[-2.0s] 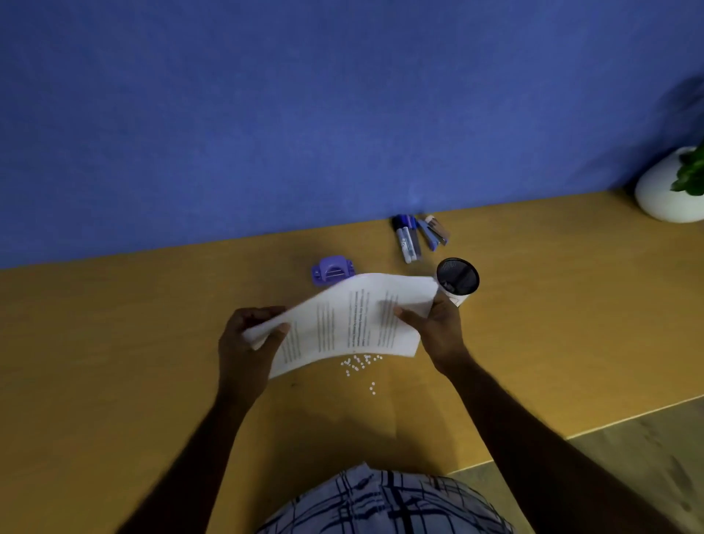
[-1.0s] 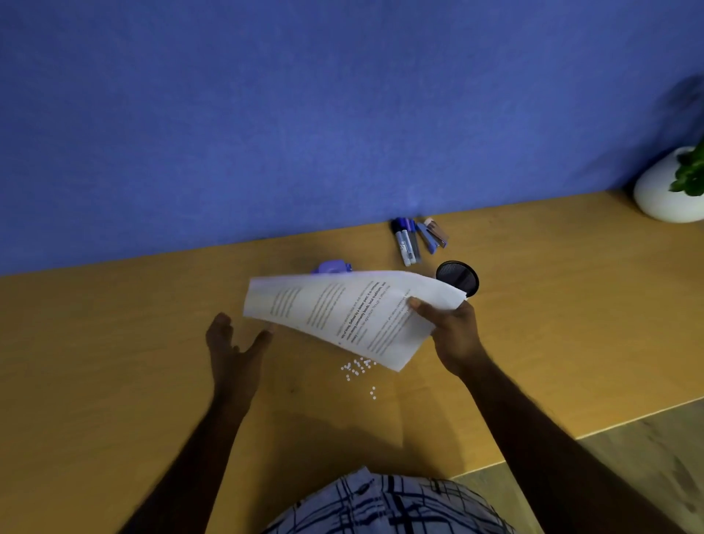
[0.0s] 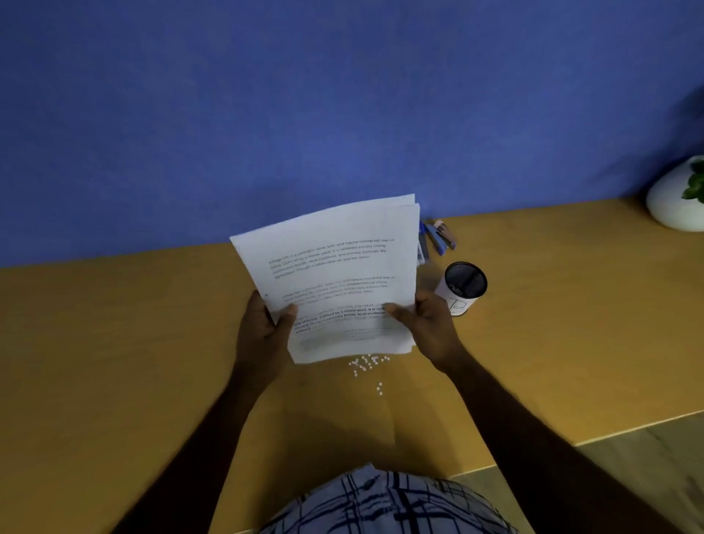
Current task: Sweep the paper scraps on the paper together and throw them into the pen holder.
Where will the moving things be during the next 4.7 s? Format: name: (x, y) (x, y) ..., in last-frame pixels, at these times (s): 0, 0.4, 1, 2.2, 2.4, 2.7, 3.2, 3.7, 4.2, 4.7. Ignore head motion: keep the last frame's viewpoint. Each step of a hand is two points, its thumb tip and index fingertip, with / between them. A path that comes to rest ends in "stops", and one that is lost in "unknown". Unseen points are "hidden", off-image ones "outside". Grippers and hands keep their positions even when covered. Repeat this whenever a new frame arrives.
stack of printed white paper sheets: (336, 286) (333, 296) (322, 291) (240, 384) (239, 383) (239, 384) (235, 385) (236, 382) stops
left hand: (293, 307)/(286, 285) (294, 311)/(281, 287) (279, 316)/(265, 296) (192, 388)/(182, 374) (194, 394)/(190, 378) (193, 399)/(186, 382) (196, 497)/(165, 429) (193, 479)/(174, 443) (194, 479)/(171, 434) (272, 415)/(252, 374)
right hand: (388, 306)/(385, 289) (377, 304)/(377, 280) (363, 300)/(362, 283) (271, 367)/(278, 353) (268, 374)/(275, 351) (269, 374)/(278, 351) (283, 460)/(303, 381) (285, 460)/(298, 392) (282, 453)/(299, 393) (306, 399)/(316, 358)

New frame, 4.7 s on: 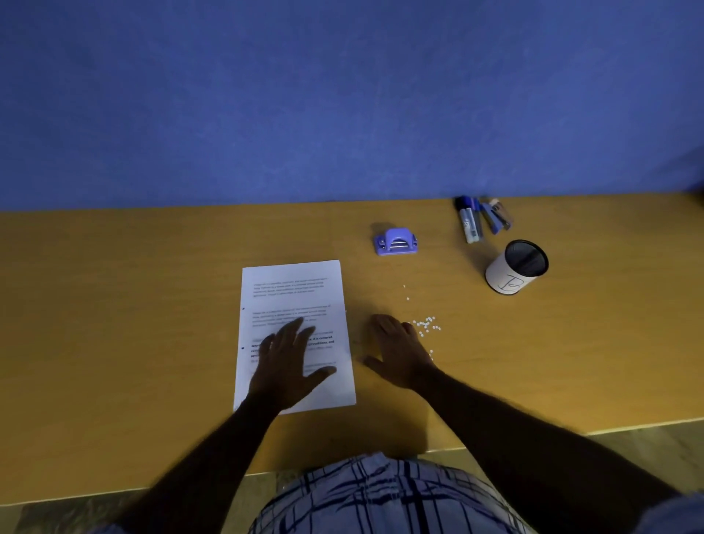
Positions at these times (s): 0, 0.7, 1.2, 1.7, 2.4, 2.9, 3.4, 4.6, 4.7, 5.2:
small white paper scraps: (426, 326) (426, 326) (426, 326) (417, 328) (408, 321) (425, 325) (425, 331) (424, 344) stops
left hand: (332, 368)/(311, 329) (343, 360)/(330, 317) (356, 347)/(345, 312) (378, 342)/(373, 309) (395, 352)/(383, 315) (422, 359)/(398, 311) (414, 374)/(415, 323) (423, 389)/(408, 332) (416, 385)/(397, 329) (399, 353)/(389, 313)
right hand: (361, 358)/(370, 321) (349, 339)/(354, 311) (400, 338)/(404, 315) (425, 316)/(420, 299) (409, 367)/(400, 318) (438, 347)/(456, 309) (423, 366)/(427, 324) (419, 371)/(433, 333) (415, 371)/(422, 334) (432, 363)/(455, 330)

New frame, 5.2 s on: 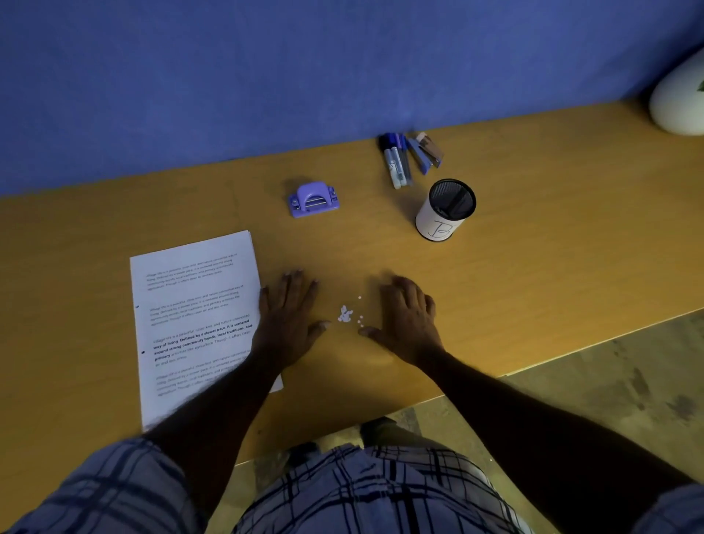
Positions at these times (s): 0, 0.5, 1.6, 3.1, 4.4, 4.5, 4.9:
left hand: (327, 325)/(312, 282) (339, 309)/(310, 263) (315, 305)/(285, 272) (323, 303)/(322, 286) (359, 274)/(351, 257) (354, 278)/(347, 262) (335, 321)/(331, 289)
right hand: (361, 330)/(386, 288) (360, 302)/(381, 269) (356, 307)/(366, 277) (373, 289)/(370, 284) (464, 191)/(461, 187) (468, 190)/(461, 185) (423, 250)/(418, 241)

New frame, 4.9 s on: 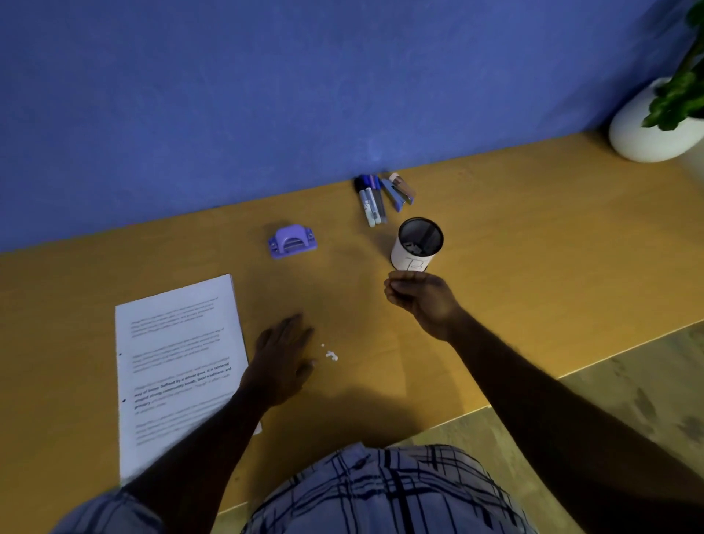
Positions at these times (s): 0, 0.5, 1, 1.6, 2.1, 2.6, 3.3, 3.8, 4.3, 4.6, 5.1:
small white paper scraps: (331, 355) (334, 355) (334, 353) (333, 349) (343, 317) (332, 355) stops
left hand: (313, 360)/(310, 328) (327, 380)/(329, 342) (326, 360)/(328, 346) (327, 352)/(326, 353) (336, 314)/(343, 317) (415, 230)/(413, 234) (413, 228)/(418, 224) (363, 282)/(370, 279) (318, 355)/(316, 353) (324, 357)/(318, 352) (335, 352)/(332, 352)
right hand: (393, 287)/(388, 279) (350, 370)/(352, 359) (332, 362)/(333, 346) (340, 355)/(335, 348) (354, 313)/(344, 319) (423, 238)/(419, 247) (435, 224)/(431, 227) (409, 287)/(404, 282) (369, 374)/(370, 366) (373, 366)/(372, 364) (382, 347)/(383, 349)

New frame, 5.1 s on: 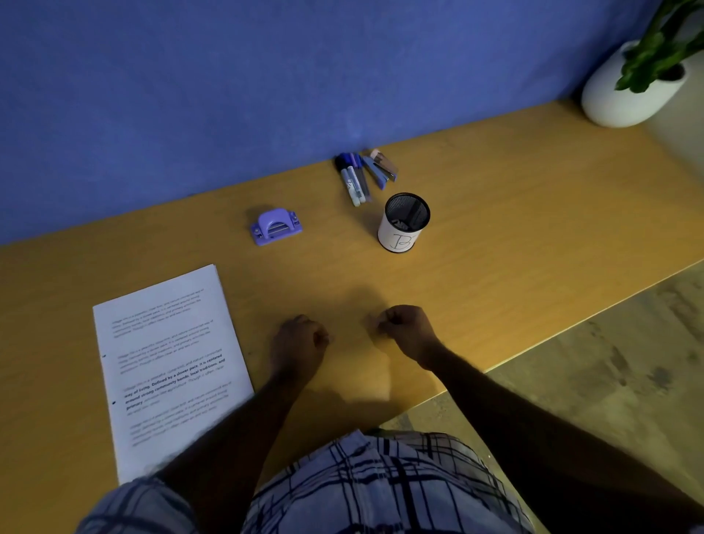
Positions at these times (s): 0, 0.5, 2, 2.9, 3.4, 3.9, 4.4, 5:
left hand: (330, 334)/(326, 335) (311, 324)/(309, 327) (367, 232)/(364, 232) (323, 335)/(321, 331) (325, 333)/(321, 332) (315, 303)/(315, 310) (396, 203)/(395, 205) (406, 198)/(404, 197)
right hand: (376, 325)/(377, 327) (355, 329)/(351, 323) (417, 224)/(415, 221) (332, 336)/(326, 332) (334, 335)/(328, 323) (368, 293)/(365, 298) (417, 209)/(419, 219) (422, 196)/(420, 195)

